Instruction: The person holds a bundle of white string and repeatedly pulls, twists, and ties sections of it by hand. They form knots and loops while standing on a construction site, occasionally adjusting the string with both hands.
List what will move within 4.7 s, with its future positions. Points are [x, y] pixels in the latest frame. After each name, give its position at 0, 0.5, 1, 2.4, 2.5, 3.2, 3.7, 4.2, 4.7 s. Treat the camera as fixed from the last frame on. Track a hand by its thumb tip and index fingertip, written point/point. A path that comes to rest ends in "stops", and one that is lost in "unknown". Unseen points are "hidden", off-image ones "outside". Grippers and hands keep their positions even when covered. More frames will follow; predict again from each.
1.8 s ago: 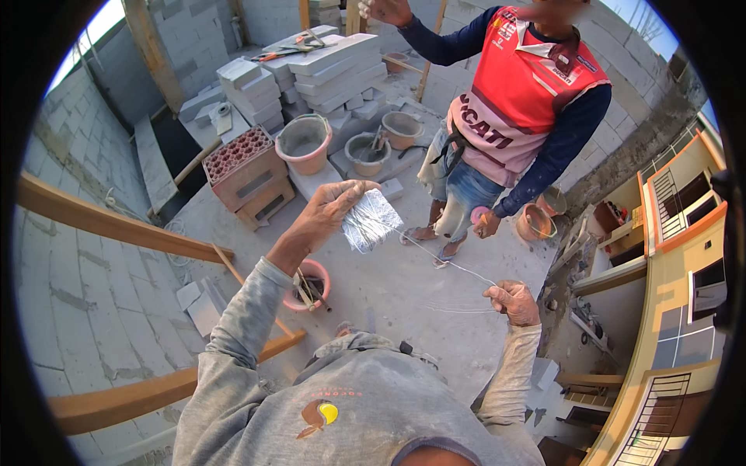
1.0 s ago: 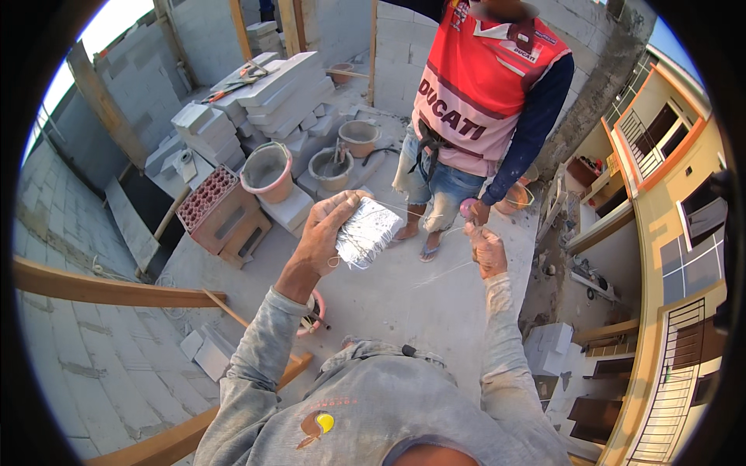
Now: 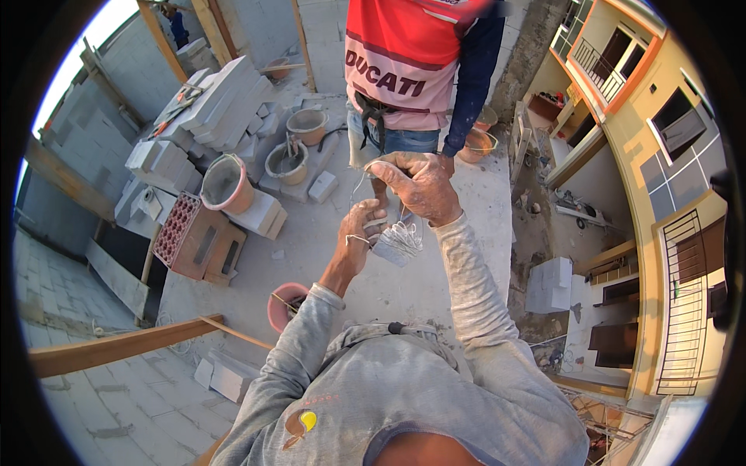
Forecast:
bundle of white string: [397, 242] [341, 224] [338, 236] [177, 250] [175, 232] [223, 63] [217, 21] [186, 103] [274, 173]
left hand: [359, 199]/[384, 209] [368, 239]/[365, 243] [342, 240]/[339, 230] [161, 236]/[170, 249] [157, 212]/[166, 226] [225, 8]/[254, 35] outside [237, 24]/[263, 67] [350, 141]/[329, 158]
right hand: [378, 169]/[375, 174] [466, 132]/[468, 131] [498, 105]/[500, 102] [676, 235]/[670, 232] [676, 245]/[670, 243] [419, 189]/[417, 166] [334, 151]/[306, 152] [342, 129]/[337, 126] [364, 147]/[361, 121]

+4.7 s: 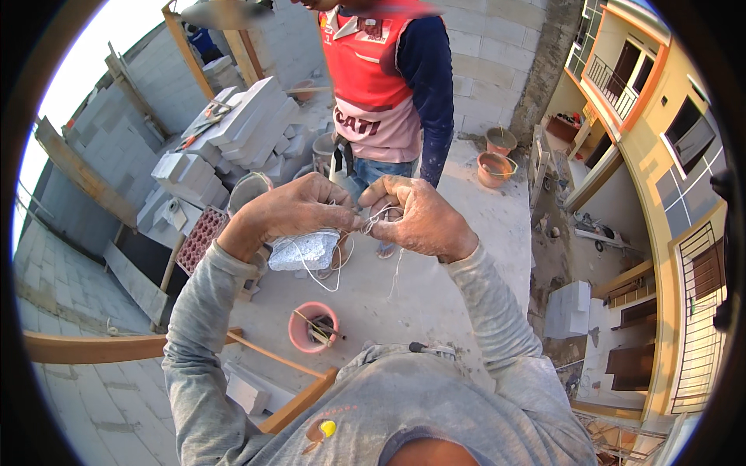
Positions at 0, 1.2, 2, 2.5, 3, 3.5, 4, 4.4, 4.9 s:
bundle of white string: [303, 250] [376, 138] [406, 260] [326, 240] [285, 233] [368, 236] [316, 276] [246, 316] [323, 275]
left hand: [355, 230]/[342, 237] [379, 82]/[404, 91] [433, 232]/[417, 249] [323, 204]/[337, 201] [279, 195]/[293, 209] [377, 179]/[372, 213] [309, 227]/[301, 255] [223, 271]/[228, 302] [312, 222]/[301, 253]
right hand: [367, 229]/[367, 204] [506, 249]/[495, 256] [600, 231]/[584, 244] [629, 247]/[614, 248] [675, 265]/[668, 275] [509, 242]/[497, 219] [544, 163]/[528, 173] [689, 195]/[687, 199] [437, 274]/[427, 227]

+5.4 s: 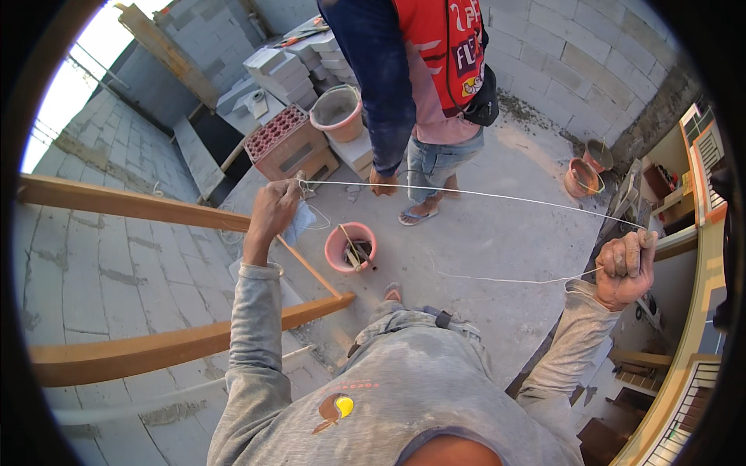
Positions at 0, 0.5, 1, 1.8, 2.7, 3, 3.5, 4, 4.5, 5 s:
bundle of white string: [300, 220] [325, 213] [362, 215] [375, 253] [362, 272] [365, 256] [358, 302] [230, 283] [323, 285] [377, 278]
left hand: [301, 175]/[295, 194] [327, 154]/[345, 186] [378, 158]/[397, 184] [391, 199]/[410, 230] [390, 231]/[383, 252] [351, 201]/[363, 220] [348, 238]/[352, 260] [237, 205]/[238, 220] [318, 240]/[330, 228] [383, 228]/[397, 228]
right hand: [652, 235]/[645, 246] [600, 251]/[588, 232] [470, 213]/[450, 221] [447, 186]/[421, 195] [540, 207]/[522, 206] [536, 219]/[521, 239] [445, 282]/[467, 292] [465, 238]/[474, 249] [484, 207]/[476, 214] [428, 199]/[413, 207]

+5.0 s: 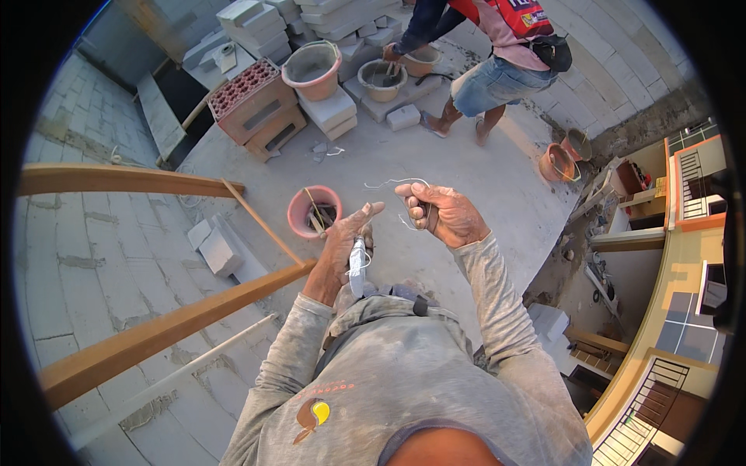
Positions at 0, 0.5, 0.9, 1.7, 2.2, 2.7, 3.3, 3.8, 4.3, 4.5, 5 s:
bundle of white string: [358, 267] [327, 234] [263, 220] [332, 280] [340, 293] [338, 283] [344, 273] [352, 265] [357, 256] [360, 254] [355, 237]
left hand: [368, 213]/[381, 211] [327, 183]/[336, 185] [268, 174]/[289, 156] [337, 241]/[355, 218] [354, 264]/[372, 233] [353, 250]/[369, 225] [344, 238]/[351, 238] [349, 232]/[369, 235] [361, 241]/[374, 230] [373, 232]/[371, 235] [378, 206]/[371, 218]
right hand: [421, 185]/[403, 191] [433, 239]/[425, 250] [438, 233]/[428, 240] [361, 254]/[359, 260] [377, 238]/[370, 242] [398, 214]/[393, 220] [461, 182]/[456, 190] [468, 174]/[462, 181] [472, 159]/[465, 165] [468, 155]/[463, 161] [477, 143]/[471, 155]

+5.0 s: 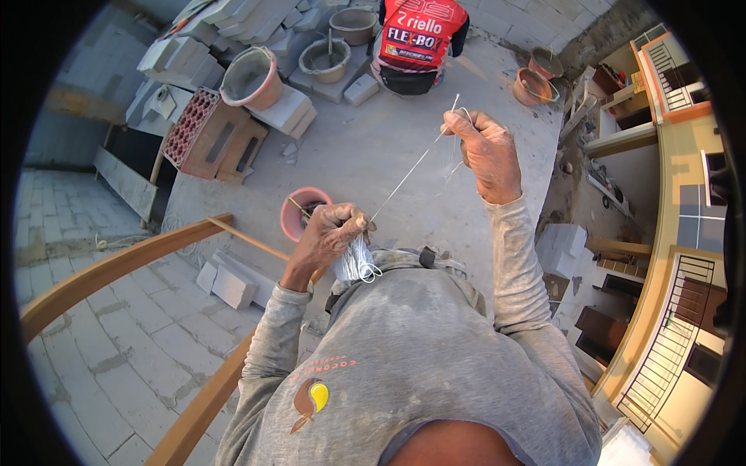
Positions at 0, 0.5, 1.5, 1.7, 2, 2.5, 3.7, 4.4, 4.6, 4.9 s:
bundle of white string: [354, 260] [343, 257] [368, 233] [416, 241] [460, 257] [450, 242] [442, 274] [417, 226] [412, 234] [383, 231]
left hand: [367, 220]/[364, 233] [358, 211]/[358, 229] [382, 188]/[392, 207] [443, 196]/[451, 215] [491, 226]/[487, 226] [454, 254]/[443, 235] [431, 233]/[441, 229] [400, 199]/[408, 192] [376, 196]/[382, 187] [353, 198]/[362, 190]
right hand: [451, 115]/[449, 129] [445, 121]/[443, 136] [495, 201]/[482, 202] [482, 221]/[471, 219] [504, 226]/[493, 227] [503, 198]/[491, 203] [455, 268]/[469, 275] [503, 257]/[508, 261] [568, 221]/[567, 212] [623, 216]/[621, 211]

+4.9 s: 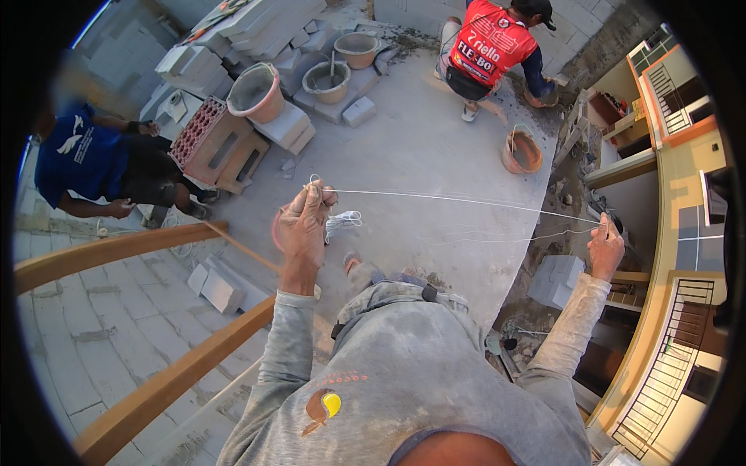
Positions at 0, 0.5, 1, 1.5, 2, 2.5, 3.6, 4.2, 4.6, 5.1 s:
bundle of white string: [343, 223] [368, 219] [358, 209] [369, 216] [357, 208] [377, 230] [322, 256] [299, 268] [313, 244] [291, 263]
left hand: [313, 187]/[324, 183] [312, 179]/[320, 172] [321, 172]/[328, 165] [319, 170]/[324, 164] [315, 168]/[321, 162] [356, 187]/[364, 184] [334, 247]/[344, 201] [314, 254]/[339, 217] [309, 231]/[318, 232] [311, 236]/[311, 249]
right hand: [601, 218]/[599, 214] [559, 284]/[556, 287] [550, 339]/[555, 340] [560, 355]/[562, 357] [565, 366]/[567, 368] [536, 322]/[536, 320] [336, 233]/[337, 234] [316, 243]/[320, 246] [317, 224]/[320, 227] [314, 245]/[319, 239]

